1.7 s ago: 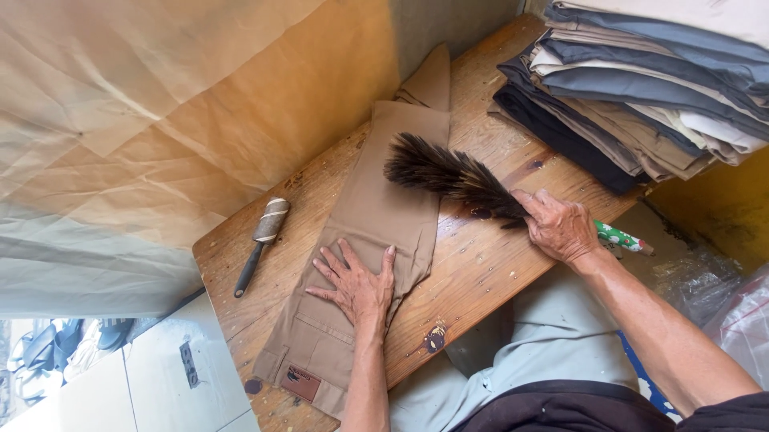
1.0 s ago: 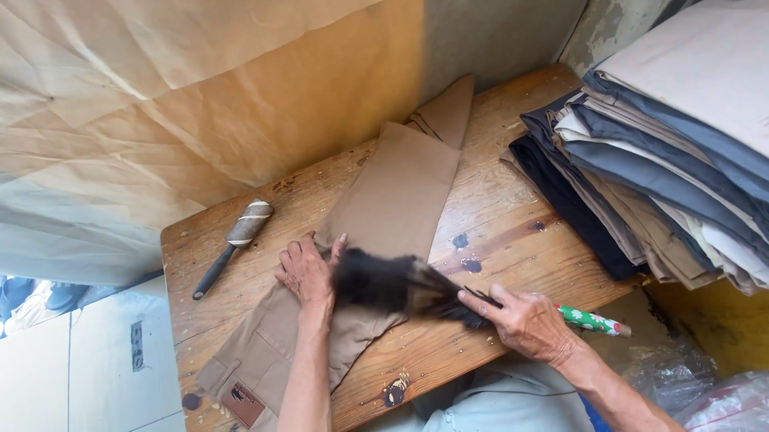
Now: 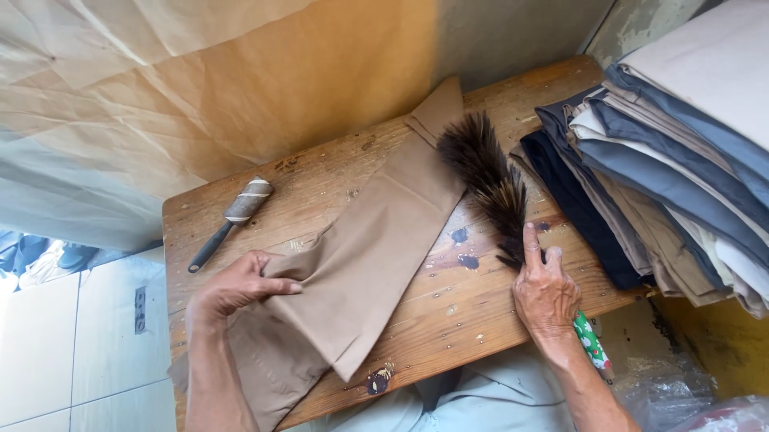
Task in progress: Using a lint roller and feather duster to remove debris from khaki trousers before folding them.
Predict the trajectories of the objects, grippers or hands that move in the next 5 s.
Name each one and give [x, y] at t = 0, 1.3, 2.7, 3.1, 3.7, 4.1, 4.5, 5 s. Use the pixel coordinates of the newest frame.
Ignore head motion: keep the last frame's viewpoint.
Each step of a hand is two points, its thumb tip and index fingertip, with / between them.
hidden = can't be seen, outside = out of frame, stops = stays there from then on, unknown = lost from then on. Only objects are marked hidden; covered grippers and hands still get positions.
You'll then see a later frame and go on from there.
khaki trousers: [342, 276] [318, 287] [344, 267] [344, 267] [344, 267] [344, 267] [344, 267] [331, 289]
feather duster: [511, 228] [409, 186] [537, 222] [541, 222] [540, 212] [559, 236] [691, 123] [532, 184]
left hand: [292, 290]/[298, 280] [389, 330]/[378, 301] [388, 329]/[376, 292] [387, 329]/[374, 292] [388, 327]/[376, 293] [386, 331]/[374, 293] [384, 331]/[372, 293] [399, 248]/[374, 223]
right hand: [535, 267]/[525, 227] [414, 220]/[445, 207] [558, 261]/[548, 227] [557, 259]/[554, 225] [563, 242]/[551, 198] [589, 274]/[569, 233] [727, 149]/[736, 104] [554, 213]/[541, 185]

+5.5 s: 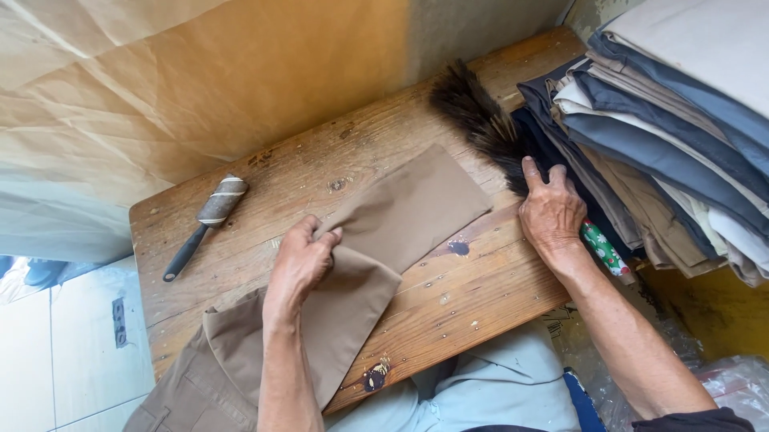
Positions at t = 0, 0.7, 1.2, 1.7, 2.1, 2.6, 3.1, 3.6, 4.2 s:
khaki trousers: [330, 288] [325, 294] [315, 309] [327, 312] [315, 312] [317, 306] [313, 297] stops
left hand: [337, 235]/[335, 243] [321, 248]/[314, 239] [315, 252]/[310, 223] [344, 287]/[344, 291] [328, 406]/[327, 344] [306, 286]/[296, 295] [318, 239]/[328, 250] [293, 227]/[306, 257] [303, 259]/[286, 256]
right hand: [537, 192]/[525, 166] [460, 191]/[455, 191] [394, 325]/[370, 319] [424, 212]/[427, 185] [428, 208]/[426, 181] [408, 202]/[418, 173] [402, 198]/[412, 165] [382, 173]/[388, 151] [357, 177]/[367, 143]

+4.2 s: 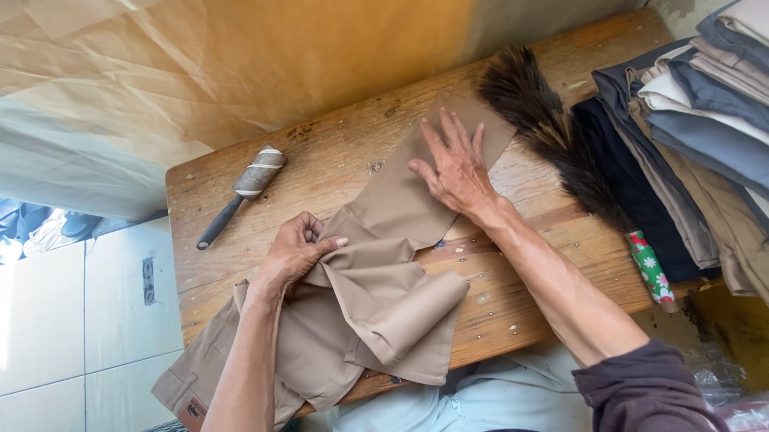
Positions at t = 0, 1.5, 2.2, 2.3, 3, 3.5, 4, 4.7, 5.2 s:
khaki trousers: [348, 282] [348, 289] [332, 299] stops
lint roller: [244, 193] [244, 193] [244, 193] [244, 193] [277, 176] [457, 189] [388, 227] [455, 110] [424, 233]
left hand: [342, 241]/[324, 236] [340, 257]/[330, 247] [381, 275]/[359, 233] [377, 276]/[358, 241] [389, 281]/[354, 233] [393, 270]/[346, 240] stops
right hand: [408, 162]/[421, 125] [404, 287]/[396, 280] [329, 232]/[323, 224] [271, 231]/[260, 220] [303, 214]/[302, 203] [488, 228]/[488, 211] [421, 241]/[407, 232] [472, 130]/[478, 125] [458, 247]/[449, 240]

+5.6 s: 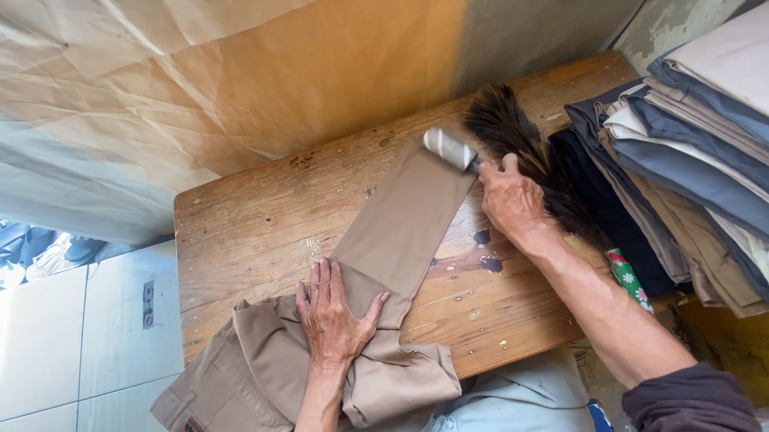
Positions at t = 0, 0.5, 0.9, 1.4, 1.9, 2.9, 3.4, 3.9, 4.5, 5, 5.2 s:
lint roller: [465, 160] [422, 292] [504, 175] [395, 261] [419, 173] [374, 267] [392, 236] [412, 293] [426, 309] [486, 199] [398, 269]
left hand: [383, 295]/[334, 263] [395, 304]/[333, 260] [395, 306]/[334, 262] [395, 304]/[334, 260] [394, 305]/[334, 261] [396, 307]/[309, 263] [399, 310]/[307, 257] [405, 317]/[344, 259] [408, 323]/[342, 258] [407, 323]/[344, 260] [405, 320]/[337, 256]
right hand: [483, 175]/[488, 177] [458, 309]/[449, 294] [521, 191]/[527, 199] [429, 271]/[422, 266] [446, 193]/[447, 198] [405, 278]/[403, 280] [412, 254]/[416, 258] [439, 311]/[439, 309] [454, 324]/[460, 327] [509, 228]/[509, 229] [439, 281]/[424, 279]

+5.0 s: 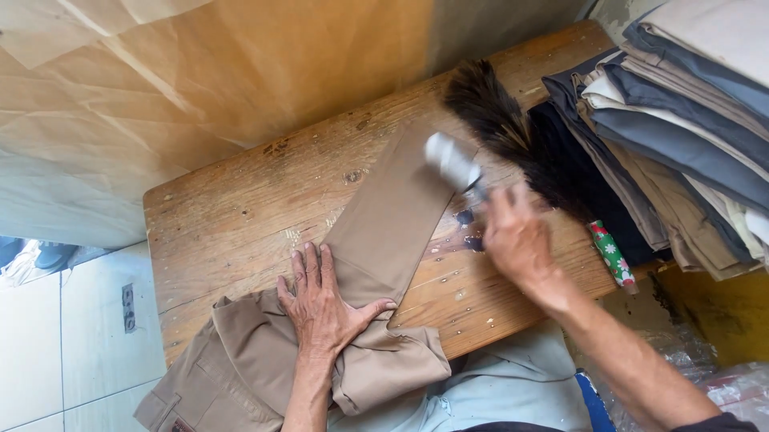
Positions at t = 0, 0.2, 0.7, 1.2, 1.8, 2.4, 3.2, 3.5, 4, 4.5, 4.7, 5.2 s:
khaki trousers: [312, 310] [312, 310] [312, 310] [312, 310] [312, 310] [312, 310] [348, 269] [352, 251] [325, 274] [332, 290] [339, 288] [341, 279]
lint roller: [466, 178] [380, 255] [402, 171] [405, 148] [442, 134] [458, 177] [494, 179] [494, 186] [426, 287] [490, 277] [494, 187] [388, 155]
left hand: [393, 308]/[325, 248] [391, 305]/[317, 245] [393, 305]/[322, 245] [392, 305]/[320, 245] [393, 306]/[319, 245] [393, 305]/[321, 245] [369, 154]/[366, 155] [369, 123]/[352, 104] [280, 262]/[264, 248] [281, 288]/[281, 284] [288, 285]/[280, 292] [303, 279]/[293, 268]
right hand: [490, 206]/[491, 207] [423, 264]/[408, 263] [423, 183]/[428, 185] [423, 165]/[427, 159] [454, 155]/[461, 151] [472, 202]/[482, 195] [505, 203]/[508, 188] [502, 205]/[509, 195] [442, 307]/[451, 293] [509, 306]/[510, 301] [486, 225]/[501, 236] [421, 170]/[421, 166]

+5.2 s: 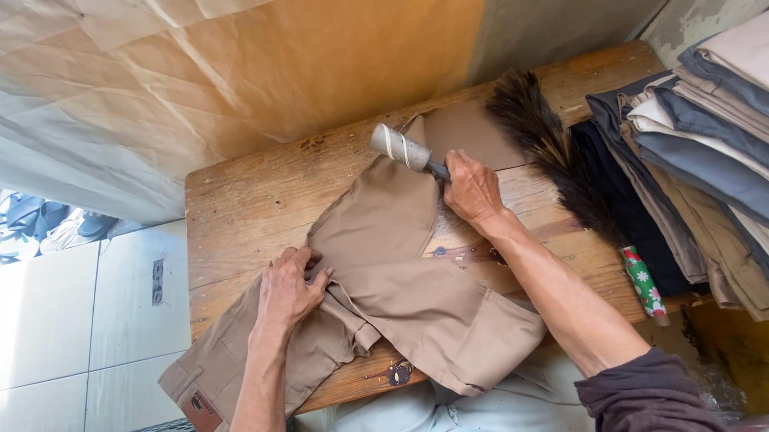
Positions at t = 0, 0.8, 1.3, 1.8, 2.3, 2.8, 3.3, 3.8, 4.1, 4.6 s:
khaki trousers: [363, 276] [367, 274] [367, 274] [371, 264] [375, 264] [353, 272] [339, 287] [334, 310] [340, 305] [343, 298]
lint roller: [421, 160] [410, 198] [403, 197] [448, 169] [447, 170] [450, 173] [449, 173] [446, 175] [449, 171] [476, 151]
left hand: [326, 272]/[318, 261] [329, 279]/[328, 255] [330, 278]/[328, 254] [395, 161]/[391, 157] [390, 142]/[376, 132] [346, 274]/[325, 270] [338, 348]/[341, 331] [304, 300]/[296, 298] [294, 268]/[286, 272] [288, 264]/[271, 259]
right hand: [451, 177]/[452, 173] [421, 210]/[430, 199] [415, 211]/[422, 212] [457, 195]/[462, 190] [456, 195]/[459, 188] [458, 197]/[462, 193] [456, 193]/[467, 196] [453, 197]/[462, 198] [459, 195]/[463, 198] [479, 176]/[483, 177]

